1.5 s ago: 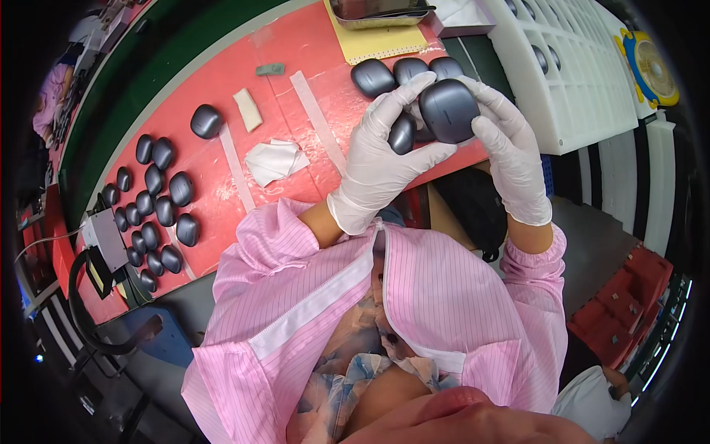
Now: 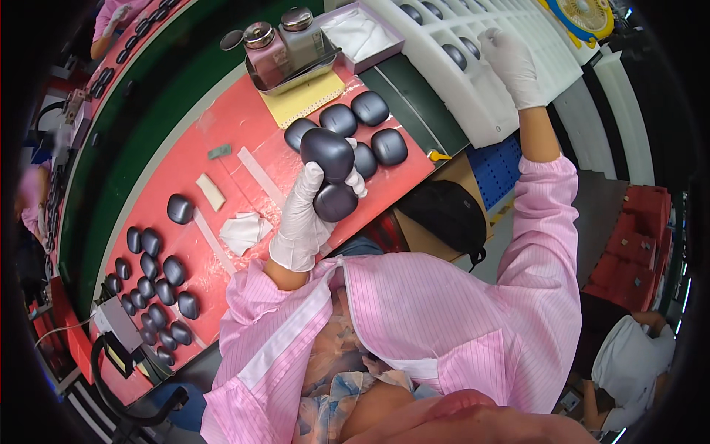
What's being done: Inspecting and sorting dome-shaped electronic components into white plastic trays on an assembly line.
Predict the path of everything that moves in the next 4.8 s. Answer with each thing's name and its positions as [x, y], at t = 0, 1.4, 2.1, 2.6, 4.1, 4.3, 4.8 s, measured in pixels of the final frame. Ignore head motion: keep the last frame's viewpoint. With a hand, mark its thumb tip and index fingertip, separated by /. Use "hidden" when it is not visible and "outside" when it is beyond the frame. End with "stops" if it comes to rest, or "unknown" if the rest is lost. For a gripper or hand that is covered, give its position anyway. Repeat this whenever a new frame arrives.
dark gray rounded earbud case: [335, 202] [296, 243] [287, 244] [299, 250] hidden hidden [339, 211]
dark gray rounded earbud case: [327, 153] [306, 203] [278, 206] [297, 209] [417, 228] [397, 207] [351, 170]
dark gray rounded earbud case: hidden hidden [452, 42] [422, 141] [397, 154] stops
dark gray rounded earbud case: hidden hidden hidden hidden [397, 1] [398, 14] [392, 110]
left hand: [306, 162]/[350, 150] [303, 210]/[310, 202] [277, 215]/[284, 192] [288, 215]/[307, 204] [413, 249]/[420, 225] [396, 227]/[406, 197] [345, 191]/[361, 157]
right hand: [481, 42]/[485, 39] [460, 37]/[461, 30] [467, 44]/[465, 35] [437, 130]/[429, 111] [411, 10]/[413, 12] [412, 14]/[408, 4] [414, 110]/[393, 86]

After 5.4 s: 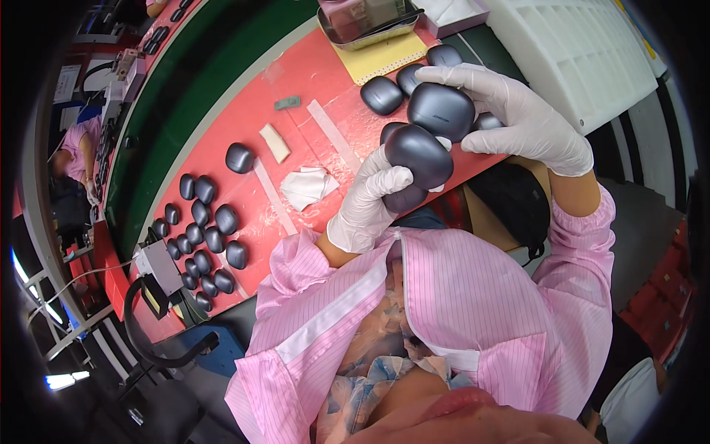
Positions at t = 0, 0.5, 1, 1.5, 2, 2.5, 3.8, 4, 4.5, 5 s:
dark gray rounded earbud case: [405, 196] [388, 173] [379, 158] [371, 156] [374, 150] [361, 154] [352, 152] [352, 154] [337, 148] [339, 149]
dark gray rounded earbud case: [418, 157] [376, 125] [364, 115] [351, 112] [350, 104] [327, 113] [314, 112] [316, 113] [296, 109] [299, 109]
dark gray rounded earbud case: [440, 111] [404, 96] [389, 88] [377, 84] [377, 87] [358, 86] [342, 81] [343, 84] [322, 79] [326, 79]
dark gray rounded earbud case: hidden outside outside [461, 75] [446, 95] [401, 126] [388, 118] [387, 121] [370, 110] [371, 111]
dark gray rounded earbud case: hidden hidden hidden hidden hidden hidden [500, 64] [496, 80] [468, 157] [460, 155]
left hand: [405, 175]/[432, 138] [351, 143]/[404, 109] [338, 128]/[388, 95] [317, 124]/[371, 86] [323, 110]/[372, 81] [294, 127]/[345, 85] [278, 127]/[326, 84] [282, 127]/[329, 85] [267, 127]/[311, 77] [272, 124]/[310, 82]
right hand: [468, 147]/[425, 79] outside outside [476, 60]/[454, 46] [455, 89]/[441, 66] [424, 111]/[426, 77] [525, 74]/[498, 52] [518, 87]/[494, 65] [474, 172]/[480, 137] [454, 188]/[475, 137]

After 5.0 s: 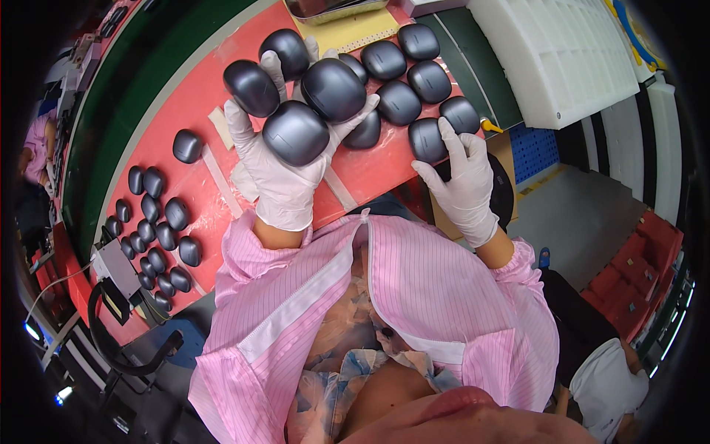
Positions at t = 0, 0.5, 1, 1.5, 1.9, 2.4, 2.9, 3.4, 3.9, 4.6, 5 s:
dark gray rounded earbud case: [295, 133] [293, 129] [296, 127] [293, 130] [290, 132] [281, 130] [256, 127] [272, 124] [278, 126] [217, 134] [198, 147]
dark gray rounded earbud case: [251, 88] [249, 87] [255, 90] [253, 90] [246, 89] [235, 87] [205, 93] [228, 92] [237, 88] [164, 111] [148, 132]
dark gray rounded earbud case: [284, 53] [279, 53] [280, 56] [276, 55] [271, 56] [258, 57] [229, 59] [250, 59] [256, 57] [180, 77] [158, 102]
dark gray rounded earbud case: [333, 90] [328, 86] [329, 86] [328, 86] [324, 86] [312, 84] [284, 79] [300, 81] [308, 81] [232, 81] [204, 98]
dark gray rounded earbud case: hidden hidden hidden outside [465, 61] [400, 159] [397, 149] stops
dark gray rounded earbud case: hidden hidden hidden hidden hidden hidden hidden hidden outside [359, 77] [308, 96]
left hand: [220, 106]/[266, 57] [219, 108]/[264, 53] [221, 112]/[268, 59] [219, 105]/[267, 56] [219, 108]/[267, 52] [201, 113]/[248, 56] [177, 121]/[215, 58] [201, 110]/[235, 61] [210, 107]/[252, 57] [146, 136]/[178, 75] [140, 153]/[148, 109]
right hand: [418, 172]/[444, 121] [571, 2]/outside outside outside [493, 64]/[467, 57] [407, 159]/[405, 139] [497, 76]/[520, 42] outside outside [374, 61]/[354, 54] [317, 104]/[294, 73]

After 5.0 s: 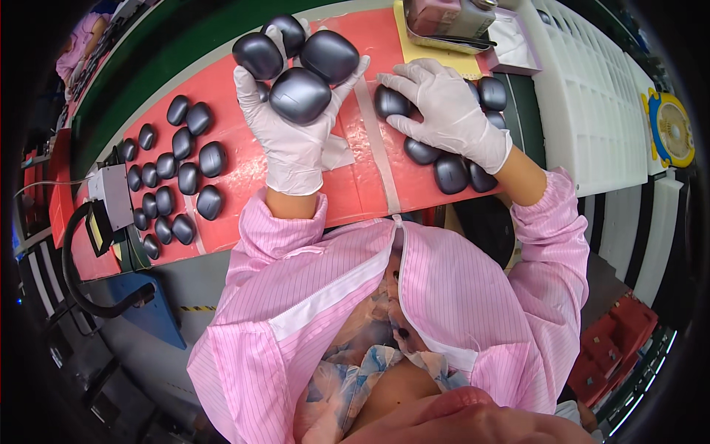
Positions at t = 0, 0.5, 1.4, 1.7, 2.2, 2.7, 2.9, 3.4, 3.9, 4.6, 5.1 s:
dark gray rounded earbud case: [300, 95] [200, 116] [215, 116] [235, 106] [253, 104] [254, 109] [250, 110] [239, 114] [226, 114] [226, 116] [235, 111]
dark gray rounded earbud case: [257, 55] [147, 105] [169, 99] [191, 86] [209, 79] [211, 78] [206, 81] [195, 86] [182, 89] [182, 93] [195, 90]
dark gray rounded earbud case: [284, 34] [161, 71] [193, 65] [215, 54] [235, 49] [239, 50] [232, 55] [215, 64] [201, 68] [200, 65] [218, 59]
dark gray rounded earbud case: [330, 57] [210, 67] [228, 73] [249, 68] [273, 65] [280, 68] [274, 67] [257, 73] [239, 72] [244, 70] [251, 72]
dark gray rounded earbud case: hidden hidden hidden hidden [623, 80] [525, 78] [484, 81] [354, 103] [350, 85] [358, 91] [361, 89]
left hand: [240, 70]/[266, 36] [131, 129]/[147, 82] [158, 123]/[165, 81] [182, 106]/[195, 58] [189, 93]/[214, 51] [186, 100]/[213, 56] [184, 98]/[210, 61] [185, 95]/[203, 62] [163, 109]/[185, 69] [163, 115]/[181, 78] [176, 108]/[193, 68]
right hand: [398, 111]/[389, 76] [355, 101]/[339, 71] [581, 31]/[580, 27] [615, 80]/[616, 81] [624, 81]/[622, 84] [558, 89]/[534, 80] [510, 87]/[490, 80] [359, 106]/[358, 73] [332, 150]/[318, 125] [364, 108]/[353, 73] [625, 79]/[628, 82]

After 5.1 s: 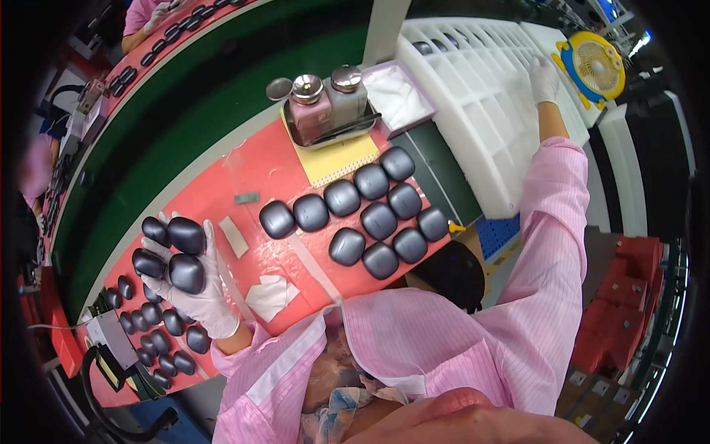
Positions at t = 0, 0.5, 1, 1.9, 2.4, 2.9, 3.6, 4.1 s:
dark gray rounded earbud case: [186, 273] [199, 272] [202, 268] [209, 281] [212, 276] [209, 271] [217, 270] [215, 280]
dark gray rounded earbud case: [150, 263] [161, 261] [162, 251] [167, 262] [169, 255] [169, 252] [177, 250] [173, 259]
dark gray rounded earbud case: [347, 246] [347, 246] [347, 246] [346, 232] [346, 224] [346, 236] stops
dark gray rounded earbud case: [156, 231] [166, 233] [173, 221] [175, 239] [177, 229] [182, 221] [189, 222] [182, 235]
dark gray rounded earbud case: [186, 235] [200, 234] [209, 230] [214, 244] [218, 237] [216, 232] [225, 233] [222, 242]
dark gray rounded earbud case: hidden [513, 64] [445, 102] [312, 260] [312, 258] stops
dark gray rounded earbud case: hidden hidden hidden hidden hidden hidden [436, 72] [346, 289]
left hand: [142, 282]/[141, 244] [153, 274]/[157, 236] [152, 270]/[162, 224] [158, 280]/[167, 234] [160, 276]/[167, 233] [157, 272]/[167, 226] [167, 264]/[176, 223] [166, 275]/[172, 233]
right hand: [529, 57]/[533, 57] [514, 67]/[523, 70] [468, 102]/[440, 94] [331, 262]/[316, 239] [335, 272]/[310, 255] [453, 68]/[449, 55] [445, 70]/[438, 52] [360, 291]/[346, 262]

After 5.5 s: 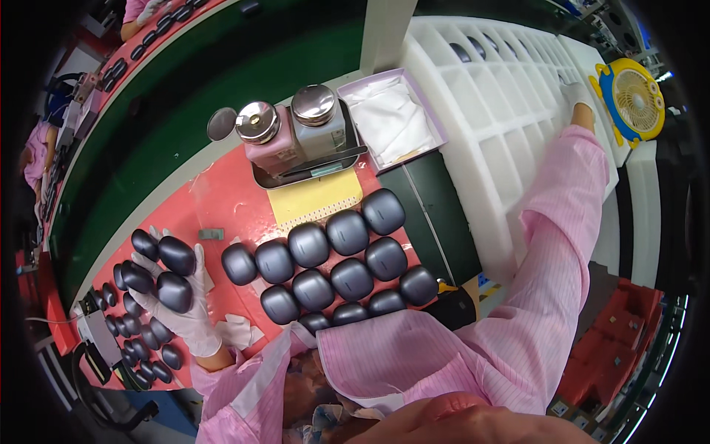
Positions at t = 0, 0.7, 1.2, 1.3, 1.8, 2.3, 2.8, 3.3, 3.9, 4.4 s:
dark gray rounded earbud case: [174, 292] [180, 313] [182, 336] [185, 334] [191, 330] [188, 337] [187, 339] [190, 326] [182, 363] [178, 362]
dark gray rounded earbud case: [138, 276] [140, 292] [144, 315] [149, 311] [158, 304] [156, 310] [155, 316] [156, 303] [148, 338] [149, 334]
dark gray rounded earbud case: [145, 245] [148, 261] [147, 297] [151, 296] [154, 293] [151, 297] [152, 303] [159, 290] [152, 333] [151, 328]
dark gray rounded earbud case: [176, 255] [185, 275] [183, 309] [185, 309] [188, 310] [184, 316] [185, 317] [192, 303] [184, 351] [181, 350]
dark gray rounded earbud case: hidden [476, 132] [299, 291] [278, 302] [209, 327] [216, 344] [208, 303] [243, 364] [253, 366] [233, 365]
left hand: [131, 296]/[133, 255] [131, 310]/[136, 265] [136, 329]/[143, 290] [140, 325]/[149, 287] [148, 321]/[161, 283] [145, 325]/[163, 288] [149, 326]/[156, 293] [146, 315]/[159, 280] [138, 346]/[149, 323] [136, 341]/[154, 319]
right hand: [560, 79]/[569, 87] [493, 149]/[474, 121] [299, 318]/[302, 261] [277, 327]/[281, 272] [210, 345]/[203, 296] [202, 337]/[197, 312] [174, 263]/[164, 262] [249, 382]/[223, 333] [254, 380]/[241, 338] [232, 383]/[228, 334]

